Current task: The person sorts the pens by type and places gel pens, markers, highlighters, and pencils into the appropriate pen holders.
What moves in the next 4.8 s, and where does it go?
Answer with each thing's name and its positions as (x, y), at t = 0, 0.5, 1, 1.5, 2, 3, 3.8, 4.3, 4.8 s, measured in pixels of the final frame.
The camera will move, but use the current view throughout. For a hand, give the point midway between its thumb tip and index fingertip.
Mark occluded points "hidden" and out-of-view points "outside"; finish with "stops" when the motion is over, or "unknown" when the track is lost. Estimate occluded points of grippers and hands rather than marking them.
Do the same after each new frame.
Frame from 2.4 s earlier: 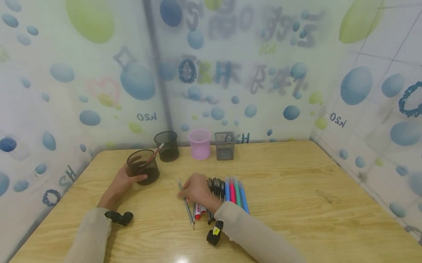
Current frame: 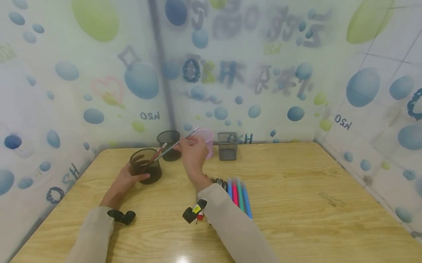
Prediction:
striped teal pencil: (176, 144) (166, 146) (156, 156) stops
dark green pencil: (199, 211) (199, 211) (199, 211) (199, 211) (199, 211) (199, 211) (199, 211) (201, 203) (200, 202)
right hand: (178, 137) (168, 139) (163, 143) (162, 143) (161, 144) (186, 155) (191, 177) (194, 188) (190, 189)

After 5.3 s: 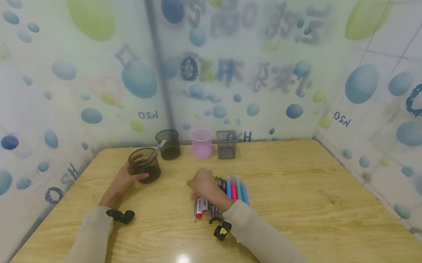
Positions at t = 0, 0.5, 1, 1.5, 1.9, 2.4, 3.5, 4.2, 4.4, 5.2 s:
dark green pencil: (195, 203) (195, 201) (190, 198) (188, 199) (186, 199) (184, 199) (179, 161) (168, 143) (164, 146) (156, 153)
right hand: (187, 187) (187, 184) (186, 189) (181, 194) (180, 195) (181, 191) (178, 156) (172, 136) (167, 138) (159, 143)

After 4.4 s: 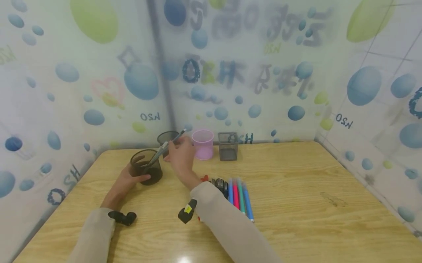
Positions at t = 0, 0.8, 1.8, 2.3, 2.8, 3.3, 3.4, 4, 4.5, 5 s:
black round mesh pen holder: (146, 167) (147, 167) (146, 167) (146, 166) (146, 166) (147, 165) (146, 164) (137, 153) stops
dark green pencil: (166, 148) (158, 154) (155, 156) hidden hidden hidden hidden hidden hidden hidden
red-capped white marker with red label: (202, 211) (202, 211) (202, 211) (202, 211) (202, 211) (205, 202) stops
left hand: (143, 166) (143, 166) (143, 166) (142, 165) (140, 165) (143, 166) (142, 165) (132, 156) (133, 152) (137, 158)
right hand: (169, 140) (161, 145) (160, 152) (170, 157) (191, 166) (195, 185) (194, 187) (195, 191) (194, 194) (194, 195)

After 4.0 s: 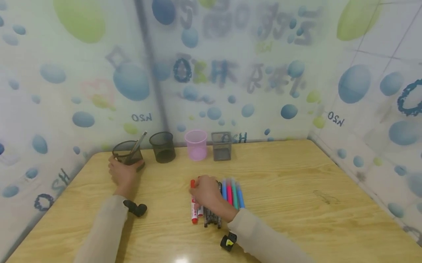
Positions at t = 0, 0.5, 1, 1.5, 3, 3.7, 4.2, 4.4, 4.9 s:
black round mesh pen holder: (163, 147) (163, 147) (163, 147) (162, 147) (163, 162) (161, 169) stops
red-capped white marker with red label: (194, 203) (193, 204) (192, 205) (190, 205) (190, 182) (186, 157) (179, 149) (176, 149) (170, 156)
left hand: (124, 158) (124, 154) (129, 160) (155, 150) (160, 161) (160, 167) stops
right hand: (188, 193) (187, 196) (187, 196) (187, 199) (185, 176) (185, 149) (180, 142) (176, 144) (171, 149)

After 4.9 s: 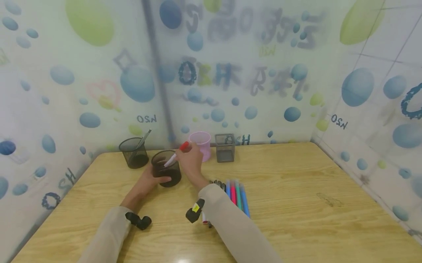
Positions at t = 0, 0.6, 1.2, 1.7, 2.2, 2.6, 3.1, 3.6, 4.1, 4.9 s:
red-capped white marker: (205, 218) (205, 218) (205, 218) (205, 218) (205, 218) (205, 218) (205, 218) (205, 218) (205, 218) (200, 207)
right hand: (176, 150) (175, 152) (172, 152) (171, 151) (172, 152) (172, 153) (177, 153) (184, 163) (197, 181) (196, 193)

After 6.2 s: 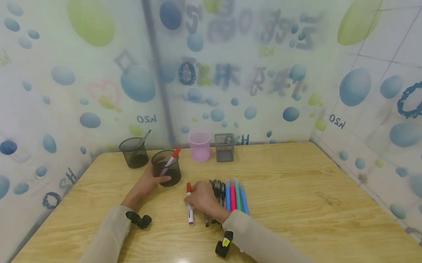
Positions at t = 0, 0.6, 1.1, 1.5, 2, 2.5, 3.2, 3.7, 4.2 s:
red-capped white marker: (190, 204) (191, 202) (187, 191) (187, 172) (183, 149) (178, 152) (170, 161) stops
right hand: (184, 197) (187, 198) (184, 181) (186, 163) (185, 144) (179, 147) (174, 153) (185, 152) (201, 168)

